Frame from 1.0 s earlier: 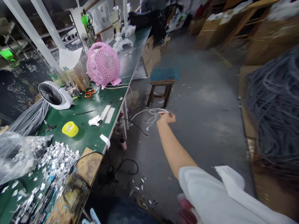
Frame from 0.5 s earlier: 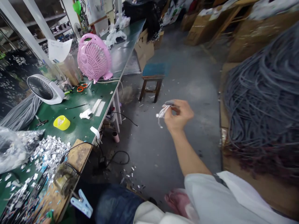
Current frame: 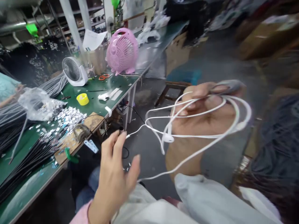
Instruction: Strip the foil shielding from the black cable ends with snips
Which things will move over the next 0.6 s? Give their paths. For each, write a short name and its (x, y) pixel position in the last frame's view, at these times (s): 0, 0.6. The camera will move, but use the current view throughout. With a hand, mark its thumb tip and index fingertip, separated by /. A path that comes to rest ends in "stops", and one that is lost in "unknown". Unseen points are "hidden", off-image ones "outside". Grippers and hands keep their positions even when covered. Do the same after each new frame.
white earphone cable: (192, 121) (127, 165)
left hand: (133, 157)/(127, 135) (107, 191)/(106, 176)
right hand: (191, 95)/(200, 98) (125, 150)/(126, 145)

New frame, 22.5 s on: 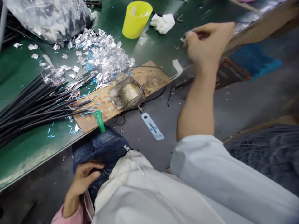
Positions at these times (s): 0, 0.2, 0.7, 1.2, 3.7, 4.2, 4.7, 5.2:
white earphone cable: (143, 171) (143, 176) (136, 172) (132, 169) hidden hidden hidden hidden
black cable bundle with red tie: (30, 109) (30, 109) (30, 109) (30, 109) (30, 109) (30, 109) (30, 109) (8, 128)
left hand: (98, 169)/(100, 167) (145, 178)/(146, 172) (138, 170)/(135, 172) (133, 159)/(132, 163) unknown
right hand: (187, 38)/(184, 38) (186, 40)/(186, 36) (185, 40)/(185, 37) (185, 38)/(184, 35) (174, 35)/(174, 36) (174, 35)/(174, 35) (80, 66)/(73, 64) (71, 79)/(73, 85)

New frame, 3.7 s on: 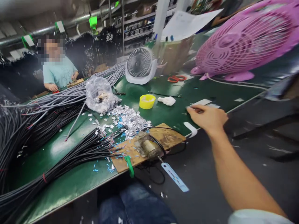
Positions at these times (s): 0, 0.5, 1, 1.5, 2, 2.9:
black cable bundle with red tie: (70, 163) (70, 163) (70, 163) (79, 163) (81, 163) (82, 162)
right hand: (187, 108)/(188, 108) (186, 109)/(188, 108) (122, 130)/(118, 127) (114, 132)/(115, 136) (111, 121)/(110, 121) (100, 128)/(100, 127)

